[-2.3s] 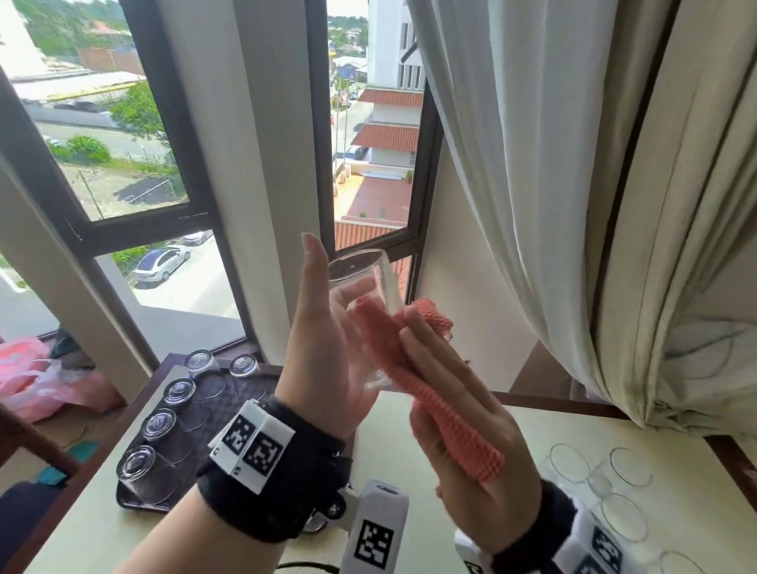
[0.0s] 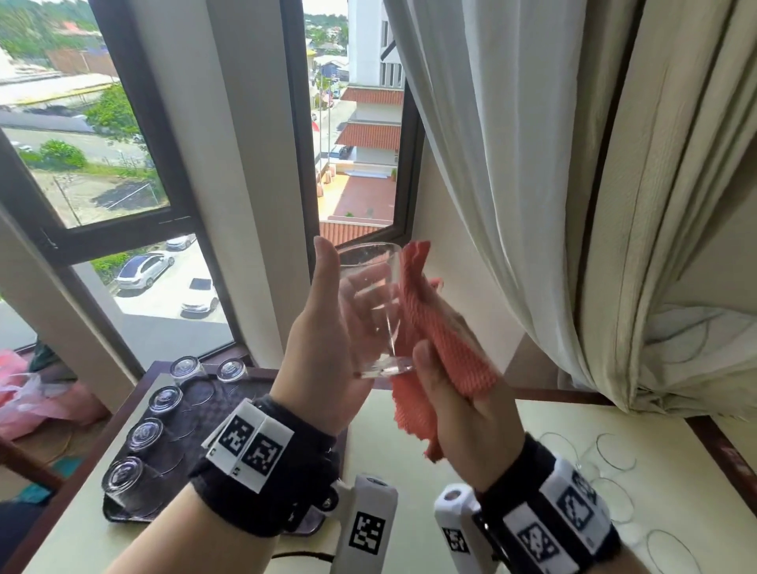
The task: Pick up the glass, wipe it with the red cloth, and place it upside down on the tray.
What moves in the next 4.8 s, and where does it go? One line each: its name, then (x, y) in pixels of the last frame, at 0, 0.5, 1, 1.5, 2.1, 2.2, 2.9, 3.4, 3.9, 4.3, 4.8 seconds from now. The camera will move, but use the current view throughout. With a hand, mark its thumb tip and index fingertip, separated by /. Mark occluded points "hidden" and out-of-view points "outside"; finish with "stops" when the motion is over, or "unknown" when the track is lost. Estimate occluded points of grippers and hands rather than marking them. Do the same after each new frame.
clear drinking glass: (374, 310) (374, 303) (359, 293) (362, 292) (370, 291) (379, 293) (426, 294) (422, 299) (424, 301) (432, 312) (467, 320)
red cloth: (433, 349) (413, 361) (413, 364) (409, 362) (435, 379) (444, 392) (482, 361) (451, 358) (468, 354) (499, 317) (511, 362)
left hand: (334, 243)/(402, 276) (321, 247)/(394, 281) (319, 235)/(385, 259) (315, 233)/(387, 255) (314, 229)/(380, 249) (323, 234)/(386, 248) (428, 293)/(386, 267) (414, 294)/(381, 273) (418, 285)/(379, 272) (442, 307)/(396, 282) (490, 345)/(445, 311)
right hand: (426, 345)/(418, 290) (397, 369)/(397, 306) (394, 374)/(395, 308) (398, 370)/(392, 311) (425, 379)/(418, 321) (437, 391)/(433, 331) (504, 335)/(467, 332) (492, 320)/(436, 317) (504, 273)/(445, 292) (479, 271)/(450, 271) (537, 299)/(505, 309)

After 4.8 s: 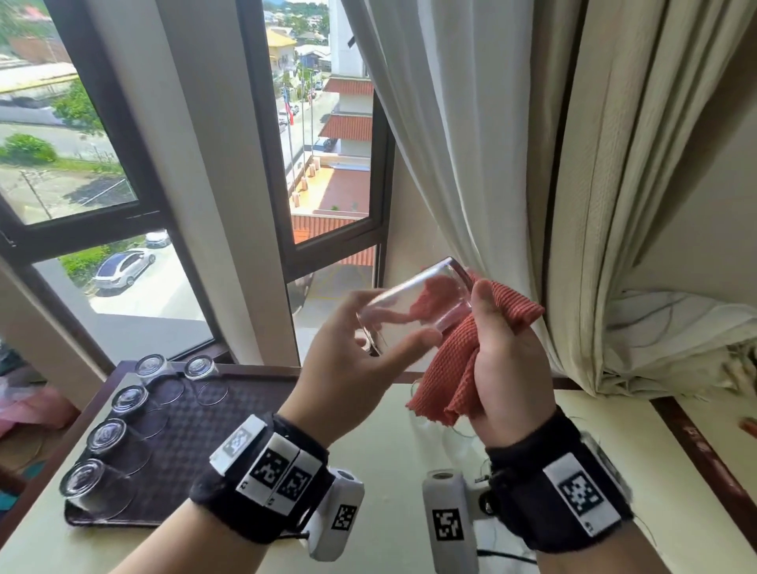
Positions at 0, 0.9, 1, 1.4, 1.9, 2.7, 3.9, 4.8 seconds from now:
clear drinking glass: (416, 308) (420, 345) (421, 346) (405, 341) (378, 339) (357, 353) (340, 328) (341, 351)
red cloth: (461, 349) (511, 375) (516, 375) (499, 398) (404, 391) (372, 371) (356, 415) (382, 393)
left hand: (436, 332)/(398, 300) (451, 345)/(415, 326) (438, 339)/(411, 325) (380, 314)/(411, 317) (372, 327)/(363, 293) (358, 333)/(344, 310) (329, 319)/(324, 269) (283, 281)/(351, 327)
right hand: (484, 286)/(457, 296) (518, 342)/(498, 335) (528, 350)/(509, 332) (491, 393)/(469, 364) (412, 435)/(356, 345) (376, 400)/(324, 341) (332, 419)/(294, 346) (360, 397)/(349, 389)

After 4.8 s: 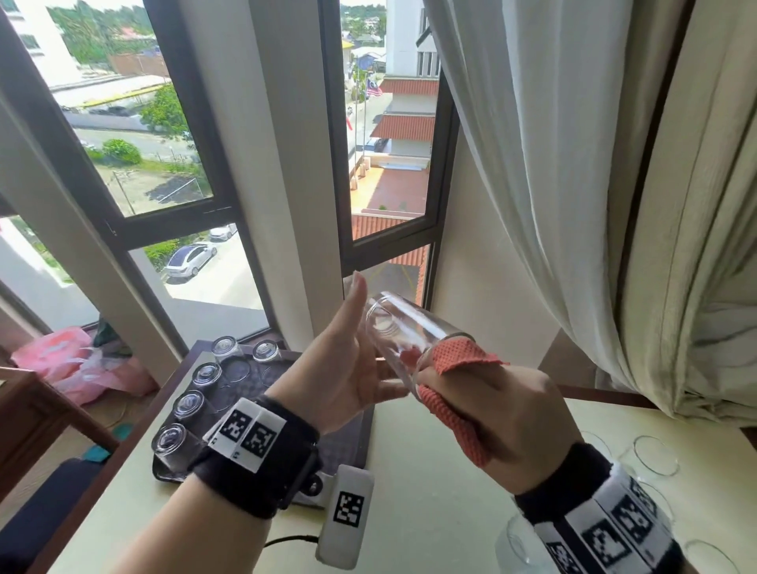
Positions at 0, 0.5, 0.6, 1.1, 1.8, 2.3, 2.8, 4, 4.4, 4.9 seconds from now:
clear drinking glass: (414, 341) (440, 349) (449, 350) (449, 336) (423, 327) (426, 334) (418, 331) (424, 353) (432, 392) (424, 405)
red cloth: (455, 385) (465, 420) (469, 428) (467, 409) (439, 391) (435, 399) (428, 409) (453, 435) (440, 424) (449, 463)
left hand: (367, 271)/(421, 319) (419, 340)/(424, 294) (424, 338)/(430, 289) (424, 297)/(432, 288) (393, 282)/(411, 275) (402, 295)/(418, 306) (390, 288)/(419, 279) (397, 325)/(409, 313) (424, 340)/(423, 367) (405, 351)/(395, 378)
right hand: (434, 386)/(423, 378) (425, 411)/(413, 341) (425, 415)/(416, 335) (443, 406)/(420, 368) (421, 394)/(402, 388) (421, 395)/(376, 328) (399, 423)/(405, 410) (415, 436)/(386, 373) (457, 457)/(398, 372) (455, 473)/(445, 466)

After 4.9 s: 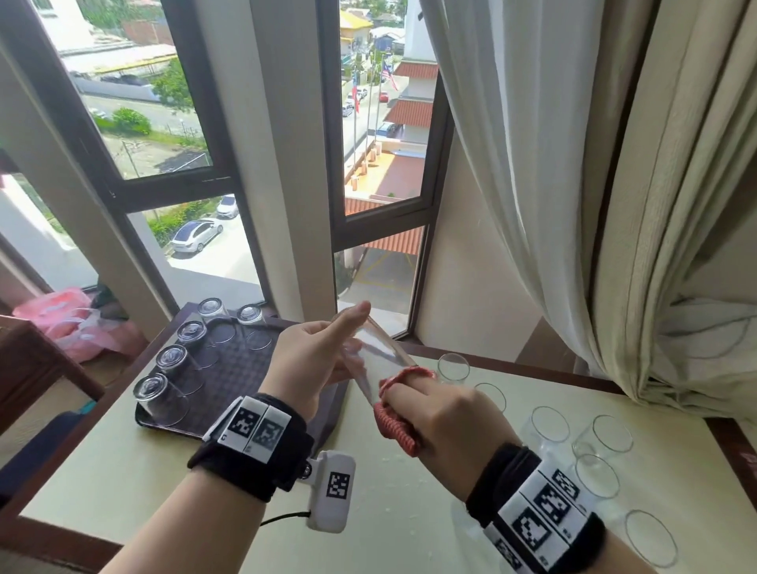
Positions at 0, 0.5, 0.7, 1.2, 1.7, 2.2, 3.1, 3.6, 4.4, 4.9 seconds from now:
clear drinking glass: (381, 359) (253, 356) (217, 367) (232, 350) stops
red cloth: (397, 411) (387, 431) (377, 429) (341, 416) (347, 423) (360, 430) (460, 430) (534, 442) (391, 296) (346, 267)
clear drinking glass: (452, 372) (452, 372) (452, 372) (452, 372) (452, 372) (452, 372) (452, 372) (455, 376) (360, 312) (318, 291)
left hand: (365, 305)/(359, 335) (250, 321)/(236, 320) (227, 349)/(206, 330) (247, 342)/(230, 323) (246, 347)/(234, 329) (247, 351)/(236, 332) (426, 367)/(424, 333) (460, 390)/(462, 354) (350, 296)/(349, 281) (290, 250)/(321, 262)
right hand: (403, 420)/(393, 413) (364, 430)/(375, 438) (348, 438)/(355, 431) (334, 424)/(319, 411) (340, 427)/(324, 415) (353, 433)/(338, 420) (441, 424)/(440, 408) (507, 435)/(508, 414) (372, 291)/(376, 260) (331, 271)/(328, 231)

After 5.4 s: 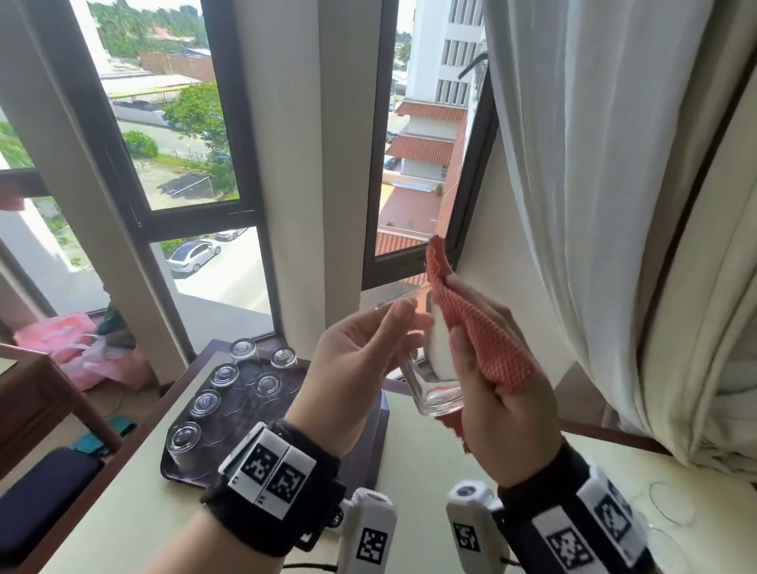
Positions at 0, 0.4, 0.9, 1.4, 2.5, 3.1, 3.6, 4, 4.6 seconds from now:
red cloth: (475, 331) (477, 381) (460, 386) (452, 405) (453, 401) (446, 400) (439, 391) (438, 341) (461, 319)
clear drinking glass: (422, 353) (419, 327) (413, 324) (404, 326) (410, 313) (396, 323) (397, 321) (412, 328) (423, 318)
left hand: (407, 317)/(426, 319) (395, 288)/(423, 293) (387, 272)/(415, 287) (382, 264)/(436, 297) (373, 247)/(420, 266) (370, 266)/(410, 288) (365, 268)/(411, 283) (379, 277)/(431, 289) (400, 255)/(453, 271)
right hand: (461, 335)/(452, 292) (474, 369)/(465, 323) (453, 398)/(443, 344) (438, 419)/(437, 359) (443, 406)/(445, 346) (437, 398)/(436, 347) (430, 404)/(432, 349) (438, 360)/(438, 307) (454, 341)/(461, 283)

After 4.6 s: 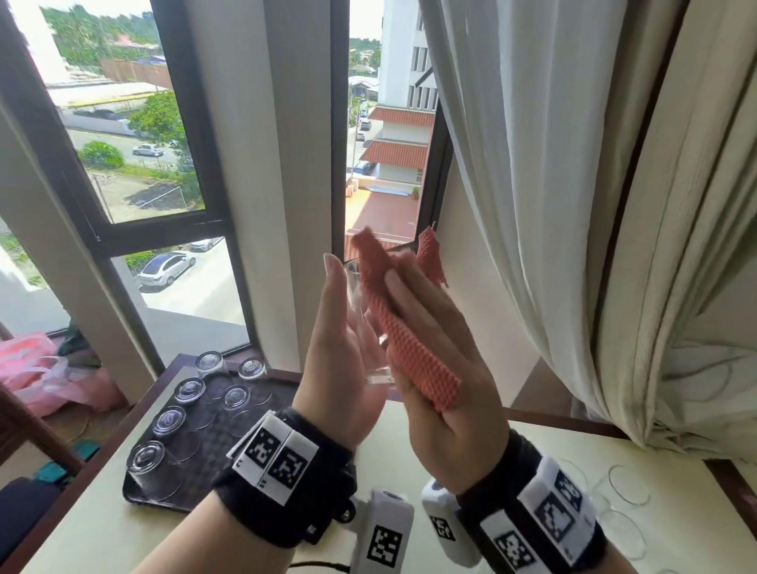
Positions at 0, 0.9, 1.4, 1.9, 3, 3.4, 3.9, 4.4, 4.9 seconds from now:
red cloth: (402, 322) (422, 376) (407, 390) (397, 365) (396, 366) (439, 280) (435, 295) (432, 310) (430, 318)
clear drinking glass: (371, 322) (375, 321) (359, 306) (365, 303) (366, 304) (404, 316) (392, 319) (384, 312) (374, 300)
left hand: (342, 262)/(401, 275) (333, 265)/(384, 282) (311, 257)/(373, 268) (329, 243)/(385, 264) (322, 242)/(387, 275) (362, 237)/(420, 265) (360, 243)/(420, 274) (345, 235)/(408, 268) (319, 240)/(389, 267)
right hand: (396, 343)/(401, 287) (410, 379)/(416, 319) (399, 394)/(404, 334) (387, 381)/(390, 322) (389, 389)/(393, 332) (419, 292)/(410, 238) (416, 304)/(417, 244) (414, 313)/(416, 258) (410, 317)/(417, 259)

